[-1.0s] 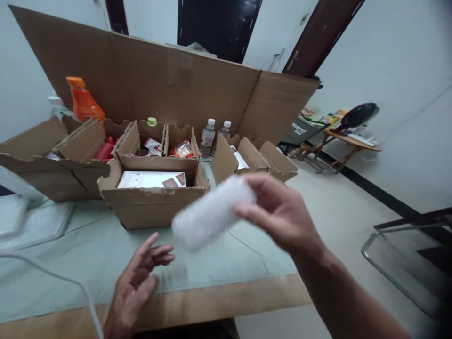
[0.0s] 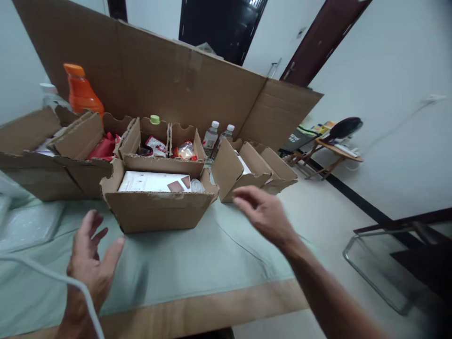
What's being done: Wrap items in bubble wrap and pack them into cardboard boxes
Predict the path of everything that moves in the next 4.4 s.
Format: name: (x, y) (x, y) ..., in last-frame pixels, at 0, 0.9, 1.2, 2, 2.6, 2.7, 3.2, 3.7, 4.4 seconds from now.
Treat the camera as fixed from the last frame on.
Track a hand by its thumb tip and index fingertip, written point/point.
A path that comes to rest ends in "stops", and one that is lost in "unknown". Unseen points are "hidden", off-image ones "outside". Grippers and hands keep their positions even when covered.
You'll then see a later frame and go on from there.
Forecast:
rolled bubble wrap: (197, 186) (243, 244) (250, 227) (244, 233) hidden hidden hidden hidden hidden
cardboard box with white carton: (159, 196) (201, 251) (215, 229) (229, 210) (210, 178) (211, 151) stops
cardboard box with rice cracker bag: (186, 144) (186, 144) (186, 144) (186, 144) (186, 144) (186, 144) (186, 144) (189, 181) (198, 222)
right hand: (227, 198)/(224, 192) (240, 274)/(237, 256) (256, 278)/(259, 248) (245, 244)/(247, 236) (234, 221)/(231, 214) (226, 226)/(221, 216) (209, 207)/(204, 194) (199, 202)/(191, 203) (224, 245)/(222, 231)

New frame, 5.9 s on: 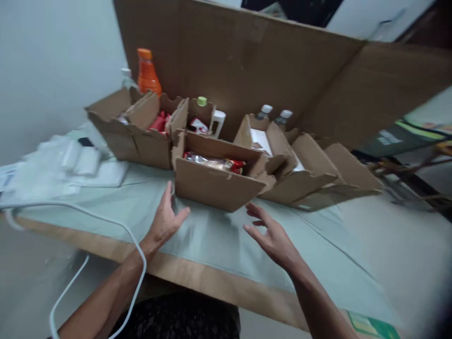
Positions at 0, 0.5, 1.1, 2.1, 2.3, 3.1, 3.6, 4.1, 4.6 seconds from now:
bubble wrap sheet: hidden hidden hidden (168, 323) (160, 338) outside outside outside outside
left hand: (187, 206)/(171, 182) (142, 223)/(147, 210) (138, 224)/(142, 209) unknown
right hand: (245, 225)/(242, 208) (138, 199)/(131, 202) (51, 141)/(49, 145) (190, 307)/(188, 294) outside/(172, 313) outside outside outside outside

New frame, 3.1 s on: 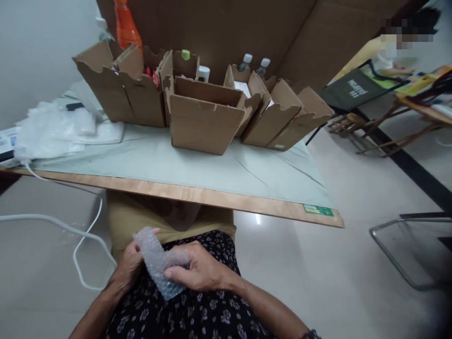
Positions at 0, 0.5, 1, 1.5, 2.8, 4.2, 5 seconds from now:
bubble wrap sheet: (161, 263) (157, 272) (147, 280) (166, 260) (206, 164) (198, 184) (196, 171)
left hand: (158, 244)/(158, 229) (149, 253)/(154, 242) (136, 258)/(140, 249) (158, 245)/(161, 239) (186, 141)/(174, 130) (174, 178)/(188, 166) (188, 183)/(189, 172)
right hand: (165, 273)/(163, 279) (156, 288)/(157, 294) (143, 312)/(139, 304) (173, 282)/(168, 281) (229, 145)/(229, 140) (204, 212)/(203, 193) (206, 197)/(196, 190)

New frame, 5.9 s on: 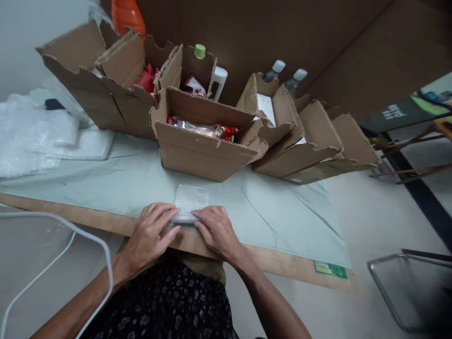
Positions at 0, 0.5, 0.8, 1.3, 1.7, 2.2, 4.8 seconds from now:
bubble wrap sheet: (189, 205) (188, 192) (187, 212) (309, 124) (234, 123) (226, 151) hidden
left hand: (177, 220)/(180, 209) (175, 202)/(173, 191) (184, 215)/(187, 202) (188, 167)/(193, 130) (176, 162)/(187, 153) (174, 160)/(177, 136) unknown
right hand: (196, 219)/(189, 212) (197, 204)/(192, 197) (195, 224)/(196, 207) (310, 133)/(312, 118) (247, 122)/(244, 125) (237, 147)/(234, 150) unknown

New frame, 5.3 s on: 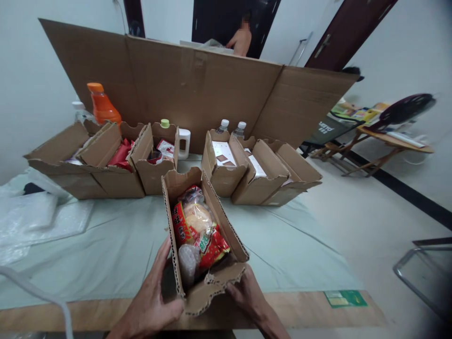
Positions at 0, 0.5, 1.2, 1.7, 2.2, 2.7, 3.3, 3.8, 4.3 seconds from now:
cardboard box with rice cracker bag: hidden (197, 225) (168, 181) (193, 232) (214, 221) (213, 209) (194, 162) stops
bubble wrap sheet: hidden (207, 255) (207, 266) (207, 276) hidden hidden (190, 168) (190, 168) hidden

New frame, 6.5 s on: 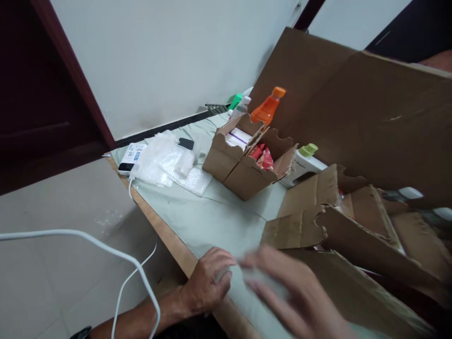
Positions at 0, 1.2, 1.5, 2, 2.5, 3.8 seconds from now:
long bubble wrap strip: hidden outside outside (276, 317) outside (231, 282)
left hand: (228, 274)/(240, 267) outside/(272, 328) (262, 288)/(249, 253) (226, 262)/(216, 230) (226, 266)/(223, 239) (199, 325)/(205, 300)
right hand: (239, 249)/(228, 239) outside/(276, 304) outside outside outside outside/(245, 297)

